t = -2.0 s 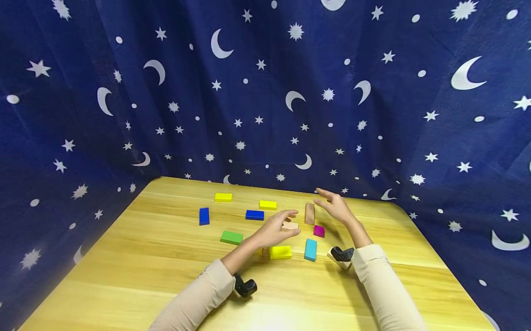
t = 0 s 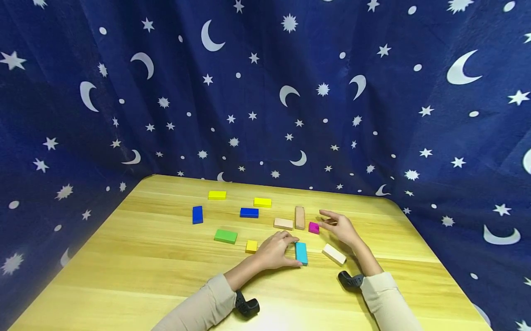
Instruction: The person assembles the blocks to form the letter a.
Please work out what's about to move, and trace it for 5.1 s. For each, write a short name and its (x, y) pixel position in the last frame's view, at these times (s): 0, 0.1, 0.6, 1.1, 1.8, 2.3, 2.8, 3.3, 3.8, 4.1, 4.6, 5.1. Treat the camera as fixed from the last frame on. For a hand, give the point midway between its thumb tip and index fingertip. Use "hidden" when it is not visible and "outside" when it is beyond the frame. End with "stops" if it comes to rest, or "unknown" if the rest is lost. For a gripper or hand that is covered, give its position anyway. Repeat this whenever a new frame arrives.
small magenta block: (314, 227) (314, 227) (311, 229) (301, 237) stops
left hand: (307, 255) (307, 255) (306, 255) (305, 253) (305, 250) (304, 251) (304, 249) (302, 246) stops
right hand: (326, 219) (326, 222) (321, 233) (310, 240) (307, 232) (306, 237) (306, 238) (306, 240) (306, 238) (309, 231) (321, 229) (306, 234)

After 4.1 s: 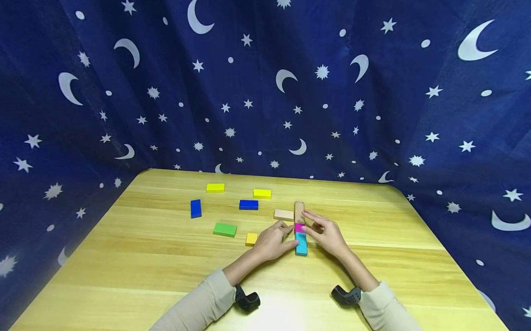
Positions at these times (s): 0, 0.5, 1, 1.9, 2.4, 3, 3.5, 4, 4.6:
short natural wood block: (284, 214) (284, 214) (284, 214) (284, 214) (284, 215) (283, 226) stops
left hand: (303, 236) (302, 235) (302, 235) (286, 210) (285, 216) (284, 228) (286, 230) (269, 201) (254, 203)
right hand: (310, 222) (322, 220) (307, 225) (305, 227) stops

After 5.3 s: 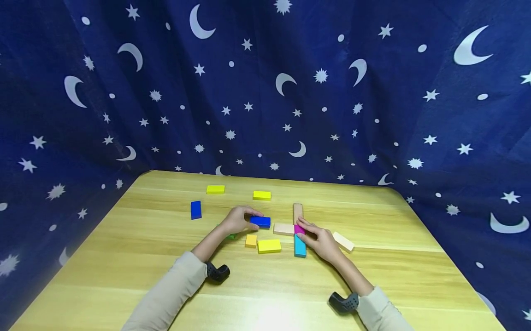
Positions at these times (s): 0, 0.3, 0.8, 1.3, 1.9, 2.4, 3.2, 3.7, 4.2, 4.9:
narrow yellow block: (262, 195) (262, 195) (262, 195) (262, 195) (262, 195) (262, 195) (263, 195) (275, 199) (281, 206) (283, 205)
left hand: (266, 224) (269, 230) (270, 230) (271, 230) (271, 230) (269, 209) (266, 196) (278, 200) (284, 207) (285, 207)

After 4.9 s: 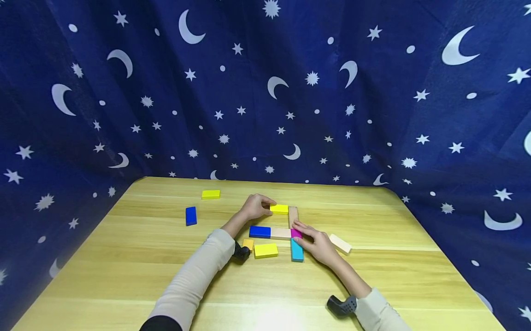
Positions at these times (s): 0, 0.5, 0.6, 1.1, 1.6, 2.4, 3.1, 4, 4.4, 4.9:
narrow yellow block: (211, 194) (211, 194) (211, 194) (211, 194) (219, 195) (231, 195) (261, 209) stops
left hand: (281, 210) (281, 211) (281, 211) (266, 197) (231, 187) (236, 197) (266, 211) (268, 208) (270, 203) (277, 241)

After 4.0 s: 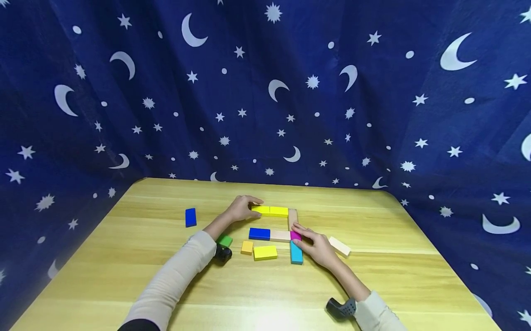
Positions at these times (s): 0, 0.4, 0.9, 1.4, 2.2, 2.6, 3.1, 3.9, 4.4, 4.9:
wide yellow block: (265, 252) (265, 252) (265, 252) (265, 252) (275, 274) (286, 273) (290, 270) stops
small orange-yellow block: (247, 247) (247, 247) (247, 247) (247, 247) (247, 247) (247, 247) (247, 247) (247, 247) (252, 255) (270, 264)
left hand: (267, 210) (270, 205) (276, 243) (272, 255) (282, 281) (292, 278) (297, 275) (266, 252) (262, 259) (280, 266)

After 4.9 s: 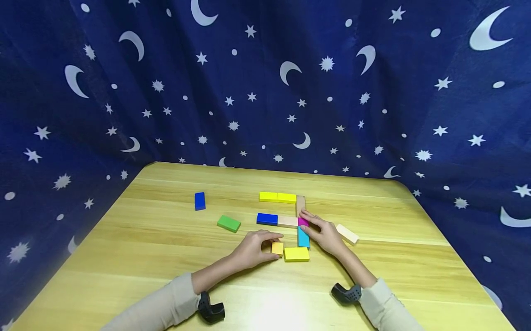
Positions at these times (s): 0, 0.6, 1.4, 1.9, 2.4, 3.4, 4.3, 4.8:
green block: (229, 223) (229, 223) (229, 223) (231, 224) (238, 227) (250, 230) stops
left hand: (287, 251) (288, 254) (278, 238) (242, 222) (247, 227) (255, 232) stops

